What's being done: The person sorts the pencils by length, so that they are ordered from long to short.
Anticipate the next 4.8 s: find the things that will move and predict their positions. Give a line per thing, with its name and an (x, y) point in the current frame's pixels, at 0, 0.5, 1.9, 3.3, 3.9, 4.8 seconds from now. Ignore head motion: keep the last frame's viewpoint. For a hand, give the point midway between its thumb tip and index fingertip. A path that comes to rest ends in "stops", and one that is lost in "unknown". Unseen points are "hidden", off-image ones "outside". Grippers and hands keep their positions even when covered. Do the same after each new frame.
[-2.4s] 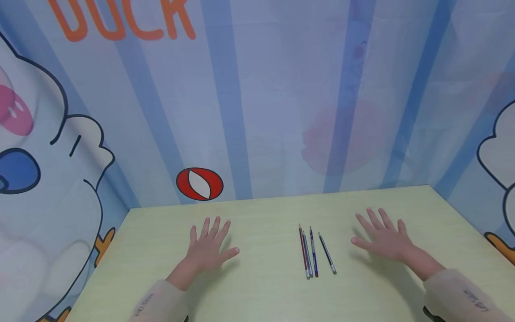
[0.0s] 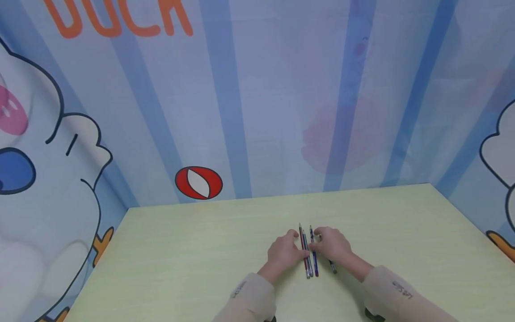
red striped pencil: (303, 250) (301, 250) (300, 247) (304, 243) (295, 243) (229, 251)
left hand: (299, 238) (298, 238) (297, 237) (302, 235) (292, 234) (234, 243)
right hand: (307, 233) (308, 235) (310, 231) (305, 234) (301, 235) (298, 240)

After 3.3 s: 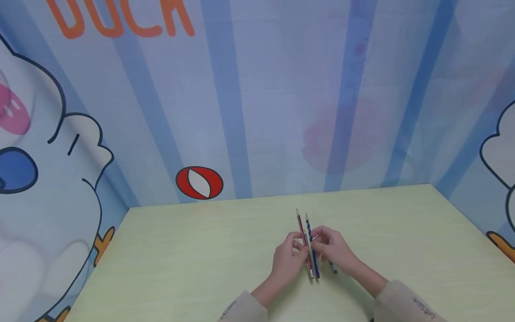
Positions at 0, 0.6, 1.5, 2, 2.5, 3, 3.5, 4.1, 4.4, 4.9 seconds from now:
red striped pencil: (304, 243) (295, 243) (230, 251) (218, 259) (215, 262) stops
blue patterned pencil: (312, 246) (307, 248) (305, 254) (307, 255) (307, 255) (306, 256) (296, 253) (264, 254) (255, 258) (245, 263)
left hand: (303, 236) (292, 234) (234, 243) (223, 250) stops
right hand: (305, 234) (301, 236) (298, 240) (299, 241) (299, 242) (299, 242) (289, 240) (261, 241) (253, 245) (242, 249)

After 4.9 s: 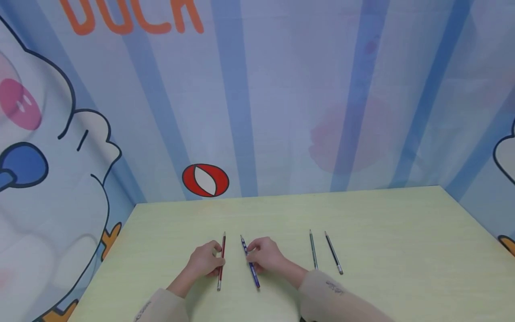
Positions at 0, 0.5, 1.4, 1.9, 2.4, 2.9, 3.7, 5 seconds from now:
blue patterned pencil: (250, 261) (243, 261) (236, 262) (231, 262) stops
left hand: (225, 248) (226, 248) (225, 248) (226, 248) (226, 248) (226, 248) (226, 248) (292, 232)
right hand: (247, 248) (240, 248) (235, 251) (232, 250) (231, 250) (231, 251) (249, 258) (316, 230)

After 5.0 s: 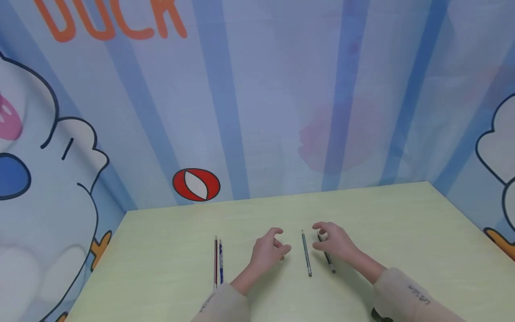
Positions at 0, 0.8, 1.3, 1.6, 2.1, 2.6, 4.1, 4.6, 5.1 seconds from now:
green striped pencil: (307, 253) (307, 253) (306, 253) (306, 253) (305, 253) (304, 254) (304, 242) (289, 242) (260, 243)
short dark pencil: (326, 252) (326, 252) (325, 252) (326, 252) (326, 251) (326, 251) (310, 243) (306, 248) (308, 248)
left hand: (284, 232) (300, 238) (303, 240) (302, 240) (301, 242) (302, 242) (301, 231) (286, 229) (261, 231)

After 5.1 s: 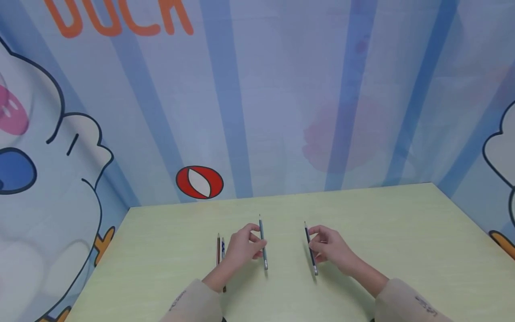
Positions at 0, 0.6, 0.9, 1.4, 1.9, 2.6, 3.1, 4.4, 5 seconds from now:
green striped pencil: (263, 242) (242, 250) (239, 253) (238, 256) (235, 257) (232, 263) stops
short dark pencil: (311, 248) (313, 250) (314, 251) (316, 251) (315, 252) (313, 252) (300, 253) (254, 262) (249, 262)
left hand: (263, 230) (244, 238) (240, 241) (240, 240) (239, 242) (235, 247) stops
right hand: (304, 233) (306, 234) (307, 235) (308, 235) (308, 236) (306, 237) (293, 238) (248, 248) (243, 247)

